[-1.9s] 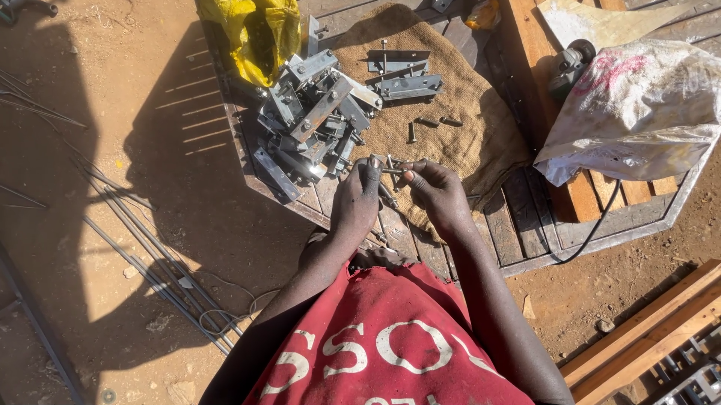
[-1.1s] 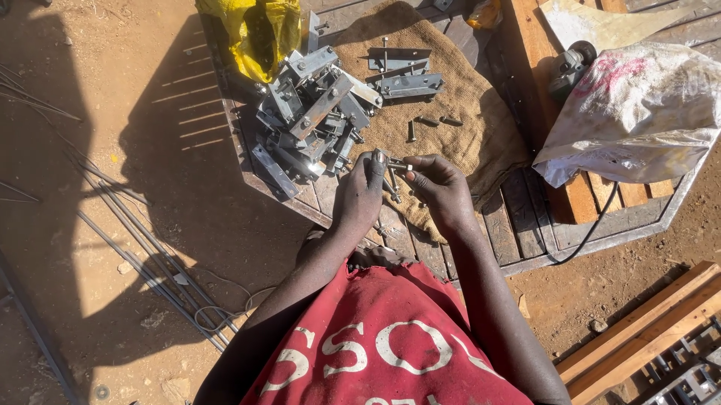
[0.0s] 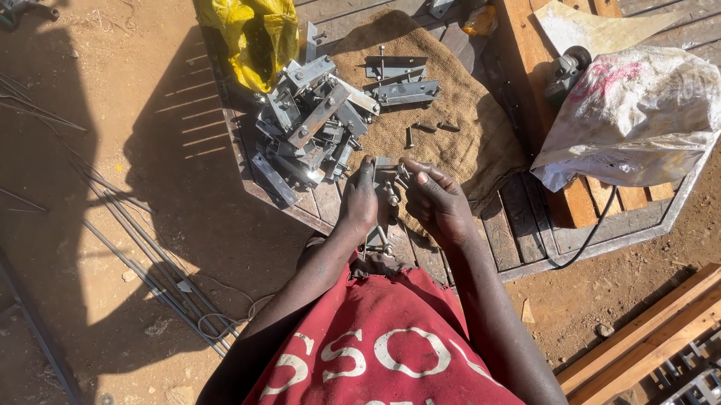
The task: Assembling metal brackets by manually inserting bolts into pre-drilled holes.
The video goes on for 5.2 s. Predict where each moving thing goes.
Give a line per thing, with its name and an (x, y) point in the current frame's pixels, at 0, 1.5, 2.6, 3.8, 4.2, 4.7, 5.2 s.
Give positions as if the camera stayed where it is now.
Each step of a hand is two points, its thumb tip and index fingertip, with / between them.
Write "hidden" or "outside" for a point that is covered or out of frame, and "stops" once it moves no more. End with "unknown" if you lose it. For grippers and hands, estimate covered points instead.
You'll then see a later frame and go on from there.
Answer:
metal angle bracket with bolts: (381, 202) (382, 200) (379, 198) (306, 97) (318, 112) stops
dark steel bolt: (448, 127) (448, 127) (448, 127) (448, 127) (447, 127) (438, 126) (428, 148)
left hand: (369, 159)/(377, 159) (374, 154)/(378, 149) (363, 150)/(379, 156) (313, 63)/(296, 53) (343, 83)/(348, 77) (372, 118)/(378, 121) (418, 93)/(418, 86)
right hand: (420, 178)/(406, 163) (423, 163)/(410, 157) (409, 152)/(399, 153) (435, 127)/(436, 132) (441, 119)/(444, 112) (430, 124)/(430, 123) (418, 136)/(421, 137)

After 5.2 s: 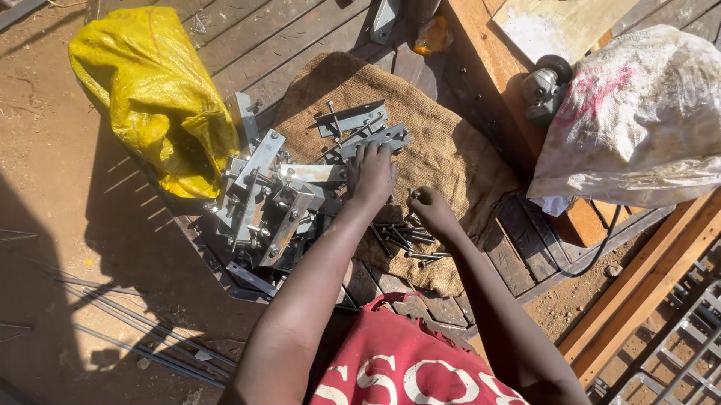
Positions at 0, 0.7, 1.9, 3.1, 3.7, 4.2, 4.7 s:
grey steel angle bracket: (375, 143) (354, 237) (380, 271) (383, 288) (378, 290) (380, 294) (387, 301)
dark steel bolt: (415, 196) (440, 187) (424, 237) (405, 310) (399, 326) (399, 324) (392, 315)
left hand: (392, 163)/(389, 153) (351, 234)/(353, 234) (371, 269)/(376, 270) (373, 306)/(381, 306) (368, 315)/(375, 312) (369, 318)/(382, 319) (377, 321)/(388, 319)
right hand: (405, 208)/(407, 203) (437, 195)/(447, 189) (428, 287)/(432, 288) (407, 404)/(418, 397) (400, 401)/(411, 390) (404, 393)/(389, 380) (394, 360)/(401, 353)

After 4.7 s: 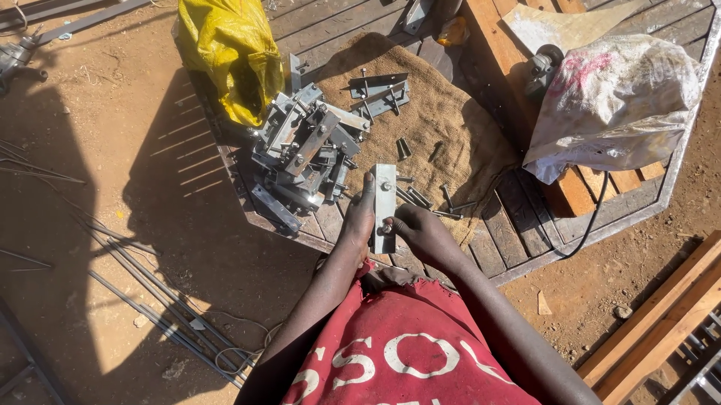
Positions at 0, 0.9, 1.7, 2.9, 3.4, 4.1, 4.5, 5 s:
grey steel angle bracket: (385, 208) (368, 212) (375, 211) (382, 212) (381, 211) (376, 209) (386, 210) (393, 201)
steel hex bolt: hidden (407, 193) (403, 176) (394, 167) (393, 164) (379, 167) (387, 177) (389, 177)
left hand: (375, 175)/(384, 197) (350, 183)/(358, 188) (363, 175)/(358, 185) (364, 175)/(377, 183) (365, 178)/(372, 180) (358, 186)/(365, 190) (374, 190)/(372, 206) (400, 197)/(401, 204)
right hand: (384, 219)/(391, 225) (423, 187)/(415, 190) (406, 183)/(413, 177) (426, 175)/(407, 169) (422, 177)/(404, 176) (392, 228)/(396, 211) (396, 214)/(398, 210) (446, 169)/(445, 172)

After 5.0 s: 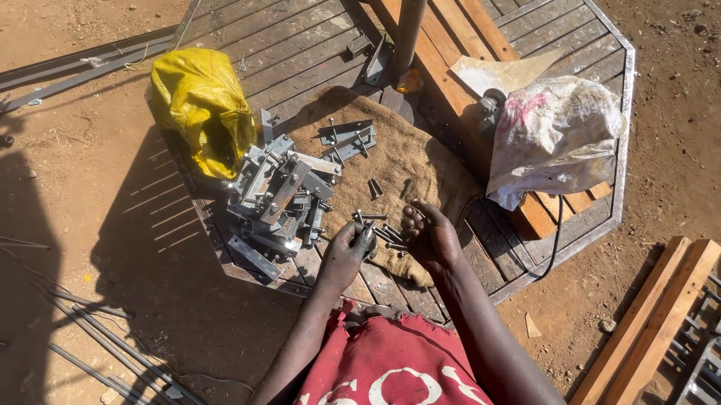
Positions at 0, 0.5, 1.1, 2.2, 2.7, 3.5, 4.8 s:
grey steel angle bracket: (365, 240) (354, 243) (357, 247) (358, 249) (345, 251) (323, 222) (333, 215)
left hand: (371, 235)/(373, 242) (355, 235)/(359, 246) (362, 240)/(363, 250) (361, 238)/(366, 247) (354, 235)/(356, 241) (341, 246)/(339, 243) (362, 154)/(352, 138)
right hand: (411, 205)/(411, 208) (396, 211)/(380, 214) (375, 235)/(368, 226) (389, 228)/(387, 205) (402, 213)/(398, 212) (376, 228)/(379, 220) (375, 211)/(373, 213)

